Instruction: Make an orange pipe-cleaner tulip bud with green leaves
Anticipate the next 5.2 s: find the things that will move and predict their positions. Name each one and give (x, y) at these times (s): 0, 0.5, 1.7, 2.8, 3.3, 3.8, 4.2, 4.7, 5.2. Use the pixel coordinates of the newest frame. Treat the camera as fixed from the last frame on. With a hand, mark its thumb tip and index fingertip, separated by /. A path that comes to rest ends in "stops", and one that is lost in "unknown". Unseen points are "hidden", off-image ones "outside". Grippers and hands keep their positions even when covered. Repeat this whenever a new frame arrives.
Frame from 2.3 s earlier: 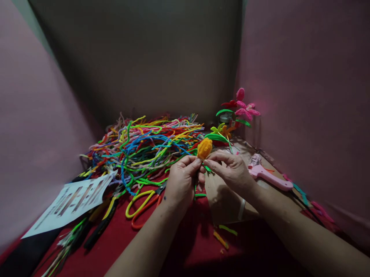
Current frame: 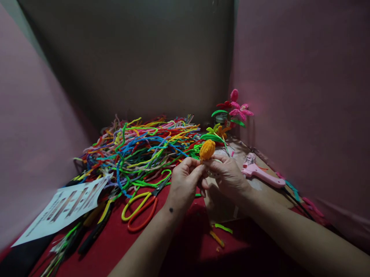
orange pipe-cleaner tulip bud: (207, 150) (206, 152) (209, 147) (214, 148) (213, 148) (213, 147) (215, 146) (222, 152) (223, 149)
left hand: (210, 164)/(205, 169) (201, 158)/(200, 168) (203, 170)/(206, 161) (205, 172)/(209, 163) (203, 170)/(208, 163) (202, 173)/(211, 160) (205, 170)/(207, 159) (209, 167)/(211, 166) (208, 173)/(211, 157)
right hand: (203, 162)/(203, 161) (202, 163)/(200, 160) (205, 161)/(204, 158) (208, 161)/(205, 159) (207, 162)/(206, 159) (207, 163)/(204, 156) (209, 160)/(205, 156) (210, 168)/(206, 160) (211, 161)/(213, 163)

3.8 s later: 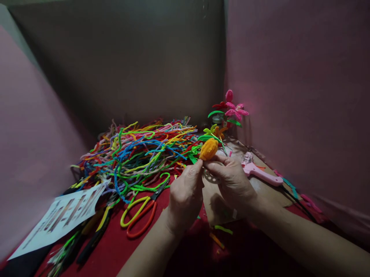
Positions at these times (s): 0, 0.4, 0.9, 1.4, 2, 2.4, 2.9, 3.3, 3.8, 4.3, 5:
orange pipe-cleaner tulip bud: (209, 149) (210, 148) (217, 154) (219, 151) (212, 150) (213, 151) (217, 153) (217, 153) (218, 153) (208, 154) (211, 159)
small tape roll: (210, 175) (210, 174) (214, 176) (215, 173) (219, 167) (217, 176) hidden hidden hidden hidden hidden
left hand: (199, 175)/(207, 162) (201, 172)/(203, 161) (205, 169)/(207, 168) (205, 176)/(207, 159) (200, 169)/(203, 161) (203, 170)/(205, 161) (204, 173)/(209, 166) (205, 172)/(208, 167) (212, 173)/(214, 170) (206, 168)/(204, 170) (208, 174)/(205, 178)
right hand: (203, 165)/(201, 159) (205, 163)/(201, 159) (206, 171)/(202, 163) (207, 164)/(209, 165) (213, 167)/(206, 169) (211, 166)/(205, 167) (211, 167)/(208, 161) (212, 169)/(210, 164) (215, 166)/(214, 165) (208, 168)/(202, 163) (212, 169)/(206, 168)

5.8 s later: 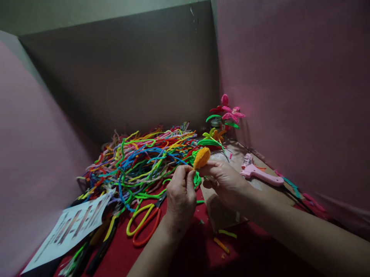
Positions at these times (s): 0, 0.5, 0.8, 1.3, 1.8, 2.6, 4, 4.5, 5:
orange pipe-cleaner tulip bud: (202, 158) (192, 153) (195, 153) (193, 155) (194, 155) (195, 156) (195, 154) (198, 155) (199, 155)
right hand: (197, 170)/(195, 168) (191, 164)/(186, 163) (194, 162)/(190, 161) (193, 169)/(189, 166) (193, 166)/(192, 166) (196, 168)/(189, 165) (195, 169)/(190, 165) (195, 169)/(192, 169) (196, 166)/(194, 166)

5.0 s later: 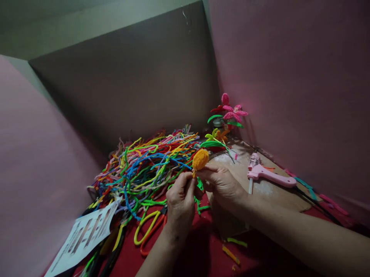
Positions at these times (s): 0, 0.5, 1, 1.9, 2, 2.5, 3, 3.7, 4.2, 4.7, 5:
left hand: (198, 179)/(198, 180) (197, 182)/(199, 187) (199, 182)/(201, 183) (196, 178)/(200, 188) (198, 178)/(201, 185) (193, 178)/(195, 182) (198, 182)/(200, 188) (195, 181)/(198, 185) (197, 183)/(199, 183) (196, 184)/(199, 188) (200, 182)/(202, 186)

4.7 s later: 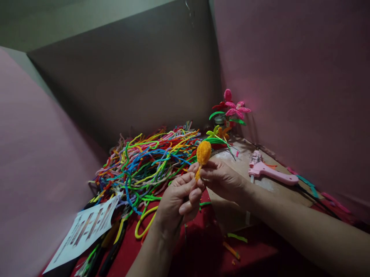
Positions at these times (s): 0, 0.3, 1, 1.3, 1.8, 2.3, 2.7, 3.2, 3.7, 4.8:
orange pipe-cleaner tulip bud: (203, 153) (204, 153) (204, 152) (204, 153) (202, 155) (198, 169) (197, 185) (201, 194) (203, 197) (199, 194)
left hand: (198, 179)/(201, 183) (202, 177)/(203, 182) (196, 176)/(198, 181) (198, 176)/(201, 182) (183, 168)/(182, 167) (178, 169)/(181, 167) (202, 194)/(207, 176) (212, 208)/(210, 196) (214, 207)/(208, 206) (212, 210)/(211, 193)
right hand: (200, 173)/(195, 169) (198, 169)/(196, 167) (198, 173)/(196, 169) (197, 172)/(196, 172) (197, 172)/(193, 170) (195, 182)/(190, 181) (195, 191)/(190, 190) (196, 193)/(190, 194) (196, 193)/(196, 198) (196, 191)/(190, 193)

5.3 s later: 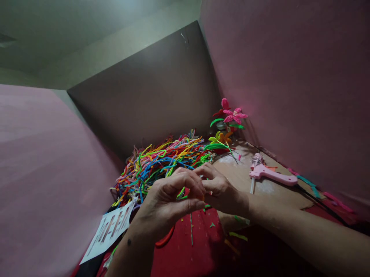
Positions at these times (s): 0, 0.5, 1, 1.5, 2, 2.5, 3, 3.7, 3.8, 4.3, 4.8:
orange pipe-cleaner tulip bud: (200, 174) (206, 156) (210, 151) (207, 157) (207, 159) (198, 159) (198, 160) (205, 161) (205, 162) (200, 160) (205, 162)
left hand: (207, 204)/(202, 203) (182, 168)/(182, 165) (202, 172)/(200, 172) (202, 178)/(202, 177) (201, 177)/(204, 181) (196, 177)/(198, 182) (198, 179)/(201, 185) (200, 182)/(202, 183) (199, 181)/(202, 184) (197, 181)/(199, 184) (197, 183)/(201, 186)
right hand: (192, 193)/(197, 198) (198, 172)/(197, 172) (203, 164)/(202, 163) (201, 171)/(201, 170) (199, 173)/(200, 171) (197, 178)/(196, 175) (198, 178)/(199, 174) (200, 177)/(201, 174) (199, 177)/(201, 174) (196, 179)/(195, 175) (197, 176)/(198, 177)

